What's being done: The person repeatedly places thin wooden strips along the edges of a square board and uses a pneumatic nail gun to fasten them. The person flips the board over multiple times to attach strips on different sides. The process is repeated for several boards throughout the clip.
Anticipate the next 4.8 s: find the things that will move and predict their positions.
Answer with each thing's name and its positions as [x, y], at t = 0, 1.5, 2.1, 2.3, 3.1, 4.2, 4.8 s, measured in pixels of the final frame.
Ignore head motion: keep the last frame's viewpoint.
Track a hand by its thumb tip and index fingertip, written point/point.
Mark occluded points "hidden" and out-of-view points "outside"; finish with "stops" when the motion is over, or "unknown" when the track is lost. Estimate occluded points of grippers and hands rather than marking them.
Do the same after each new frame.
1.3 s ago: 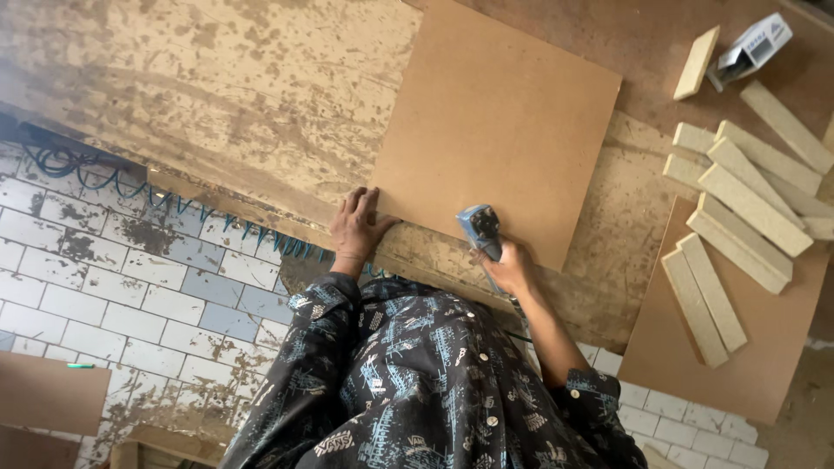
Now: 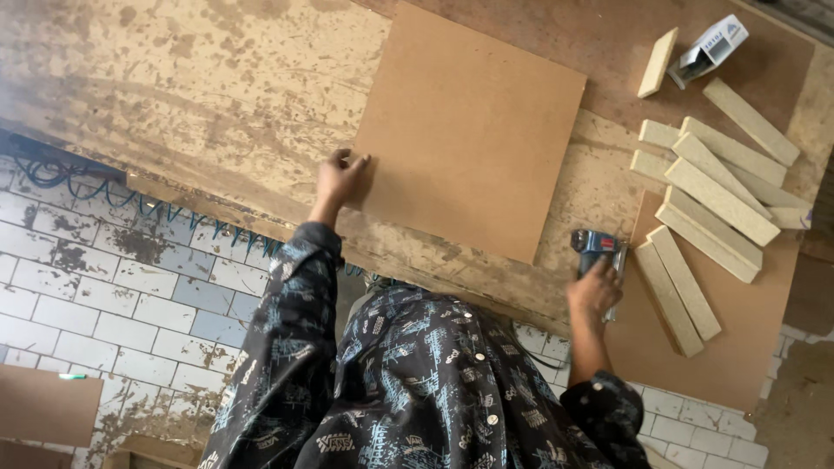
square brown board: [469, 130] [452, 124] [461, 124] [459, 127] stops
pale wooden strip: [685, 283] [537, 279] [449, 258] [447, 251] [441, 248] hidden hidden
left hand: [366, 159]/[353, 158] [379, 207]/[383, 215] [376, 268]/[356, 218] [380, 256]/[358, 212] [374, 238]/[364, 216] stops
right hand: [569, 267]/[609, 257] [533, 286]/[533, 282] [495, 280]/[512, 263] [501, 272]/[512, 260] [505, 256]/[515, 245] [510, 257]/[524, 247] [559, 283]/[596, 270]

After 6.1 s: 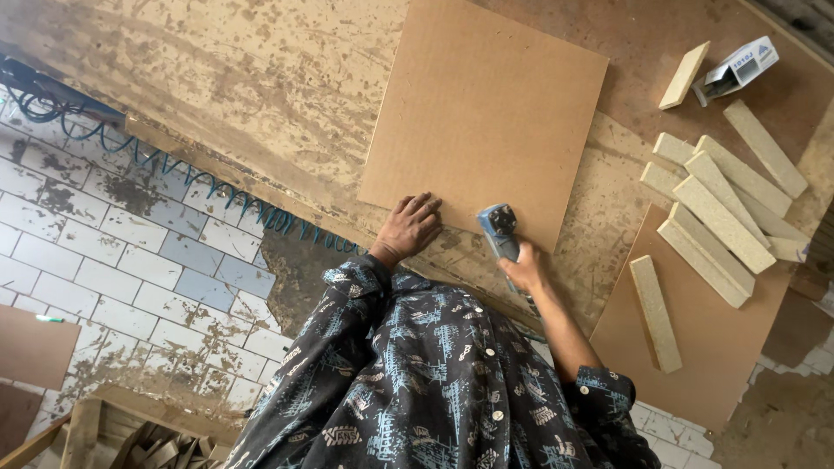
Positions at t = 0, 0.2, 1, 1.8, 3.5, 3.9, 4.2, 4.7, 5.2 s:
blue pneumatic nail gun: [500, 232] [513, 232] [631, 264] [649, 272] stops
square brown board: [485, 120] [485, 120] [485, 120] [409, 99] hidden hidden hidden hidden hidden
square brown board: [691, 319] [691, 319] [691, 319] [691, 319] [786, 384] outside [785, 295] [482, 153] [503, 139]
pale wooden strip: [655, 314] [655, 314] [655, 314] [655, 314] [655, 314] [655, 314] [662, 308] [673, 297] [677, 307]
left hand: [438, 229]/[434, 217] [437, 228]/[433, 217] [430, 264]/[429, 236] [399, 200]/[397, 204] [469, 163]/[459, 140] [544, 240]/[541, 211] [583, 290]/[584, 260] [438, 216]/[436, 221] [444, 209]/[446, 219]
right hand: [499, 260]/[506, 245] [511, 258]/[519, 246] [592, 260]/[635, 251] [476, 205]/[477, 197] [752, 461]/[759, 449] outside [789, 451]/[801, 455] [662, 312]/[694, 286] [668, 308]/[688, 280]

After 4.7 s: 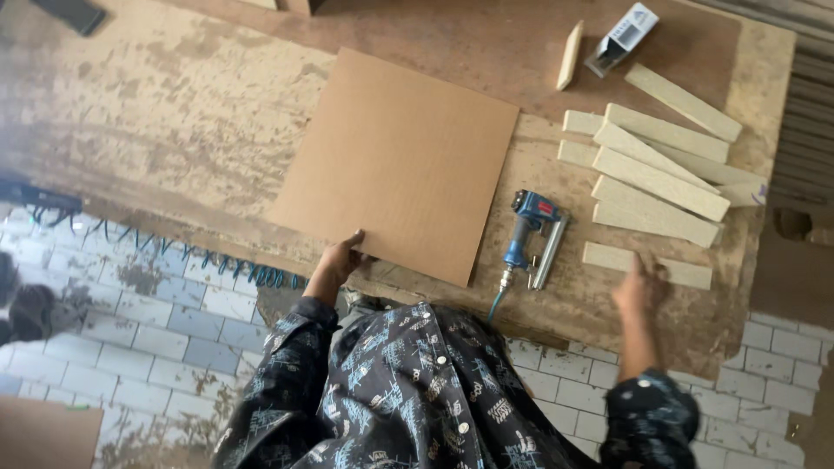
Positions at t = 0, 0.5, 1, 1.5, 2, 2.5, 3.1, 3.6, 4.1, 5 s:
square brown board: [397, 164] [409, 147] [425, 152] [431, 164] [422, 169] [417, 171] [423, 170] [430, 174] stops
pale wooden strip: [646, 266] [647, 275] [423, 297] [410, 271] [410, 269] hidden hidden hidden hidden hidden
left hand: [359, 231]/[362, 236] [363, 223]/[370, 232] [309, 225]/[299, 216] [326, 217]/[318, 209] [337, 262]/[320, 232] [337, 254]/[317, 238] stops
right hand: [613, 282]/[636, 247] [615, 277]/[628, 241] [416, 317]/[435, 287] [491, 293]/[513, 269] [467, 297]/[491, 278] [474, 294]/[489, 281] [489, 288]/[520, 281] [468, 293]/[497, 268] [469, 295]/[488, 279] [465, 296]/[490, 277]

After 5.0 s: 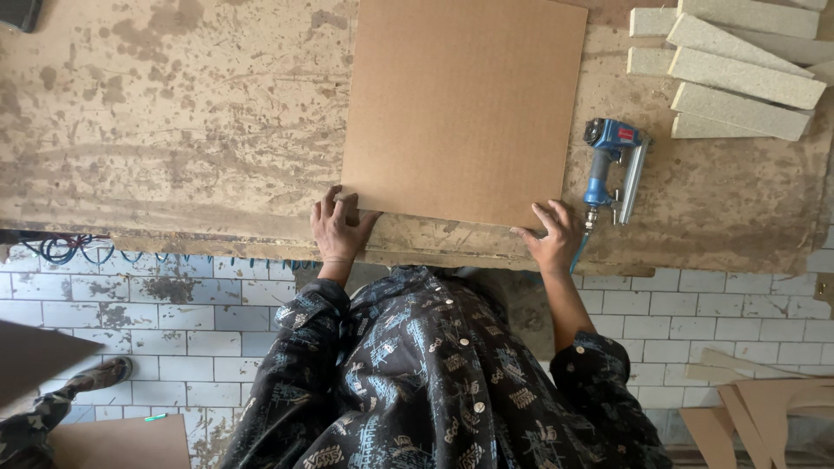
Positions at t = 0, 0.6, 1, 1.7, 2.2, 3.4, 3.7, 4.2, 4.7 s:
blue pneumatic nail gun: [611, 162] [598, 170] [446, 223] [447, 221] [483, 222] [609, 190] [617, 192] stops
left hand: [376, 214]/[352, 199] [416, 239]/[411, 214] [413, 234]/[410, 213] [409, 231]/[406, 211] [411, 231]/[409, 208] [408, 234]/[409, 209] [382, 212]/[370, 183] [386, 209]/[361, 179] [428, 233]/[404, 204]
right hand: [514, 232]/[538, 208] [569, 185]/[591, 184] [456, 250]/[458, 236] [459, 248]/[465, 230] [487, 248]/[491, 231] [573, 205]/[619, 179] [532, 216]/[562, 197] [522, 230]/[550, 202] [539, 237]/[554, 211]

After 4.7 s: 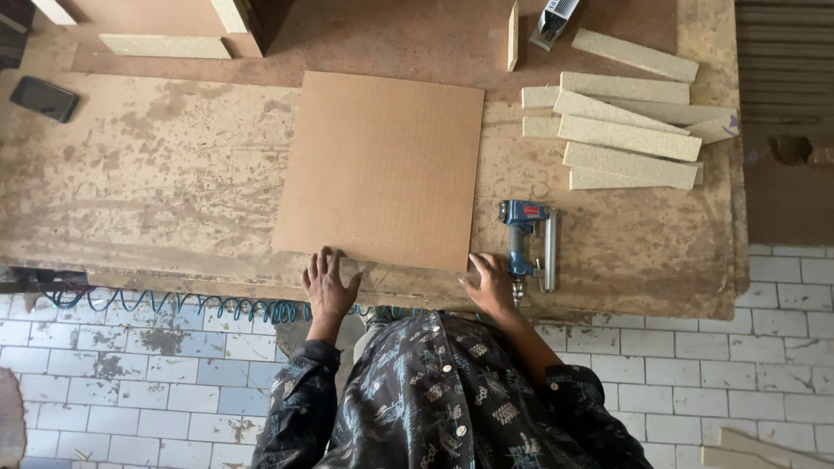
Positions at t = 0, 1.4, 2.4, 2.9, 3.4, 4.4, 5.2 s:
square brown board: [380, 169] [373, 215] [336, 176] [336, 176] [339, 172] [351, 182] [351, 185]
pale wooden strip: [631, 165] [631, 165] [616, 167] [507, 219] [363, 280] [363, 281] hidden
left hand: [359, 276]/[336, 250] [301, 316]/[304, 308] [275, 278]/[243, 260] [355, 270]/[344, 242] [280, 267]/[246, 239] [291, 290]/[268, 268] [295, 284]/[273, 274]
right hand: [463, 278]/[473, 253] [489, 241]/[487, 238] [596, 181]/[599, 146] [481, 218]/[485, 199] [340, 282]/[324, 266] [434, 289]/[442, 258] [427, 284]/[440, 263]

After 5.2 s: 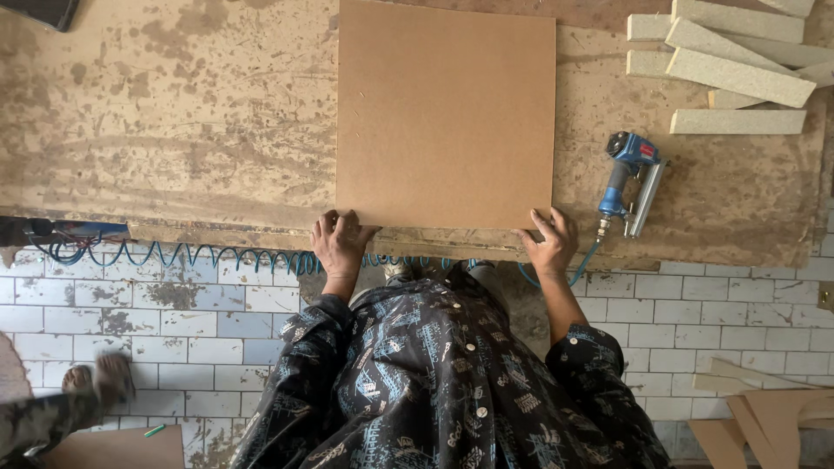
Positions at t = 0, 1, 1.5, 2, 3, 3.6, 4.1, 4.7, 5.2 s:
left hand: [375, 229]/[351, 217] [463, 299]/[473, 240] [465, 297]/[472, 236] unknown
right hand: [514, 233]/[534, 212] [453, 303]/[451, 250] [450, 302]/[454, 245] [451, 301]/[455, 243] [451, 303]/[455, 244] [451, 303]/[457, 245] [452, 302]/[457, 245] [517, 237]/[532, 195] [600, 189]/[643, 163]

